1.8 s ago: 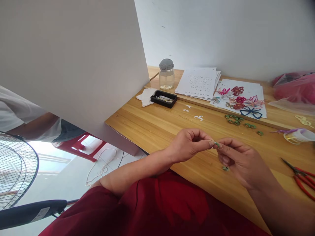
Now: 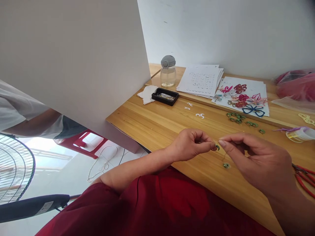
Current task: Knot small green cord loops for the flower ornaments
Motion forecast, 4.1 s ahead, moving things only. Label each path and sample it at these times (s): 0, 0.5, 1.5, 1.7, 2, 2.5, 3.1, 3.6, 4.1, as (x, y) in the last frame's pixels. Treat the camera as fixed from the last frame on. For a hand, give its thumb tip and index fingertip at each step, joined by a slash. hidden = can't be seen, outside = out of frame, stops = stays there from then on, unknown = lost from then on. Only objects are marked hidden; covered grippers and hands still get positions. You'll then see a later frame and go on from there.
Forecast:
small green cord loop with thin thread: (218, 147) (216, 141) (218, 147) (217, 143) (211, 138) (216, 146) (213, 144) (216, 145) (209, 137)
left hand: (225, 149)/(213, 148) (221, 141)/(210, 142) (225, 149)/(214, 148) (222, 145)/(211, 144) (212, 137)/(206, 139) (222, 147)/(212, 145) (218, 145)/(208, 145) (220, 146)/(211, 145) (210, 136)/(203, 138)
right hand: (222, 141)/(219, 142) (215, 140)/(216, 142) (215, 137)/(216, 138) (213, 139)/(213, 142) (210, 147)/(209, 149) (214, 138)/(215, 141) (218, 139)/(216, 140) (212, 137)/(213, 139) (205, 145)/(206, 147)

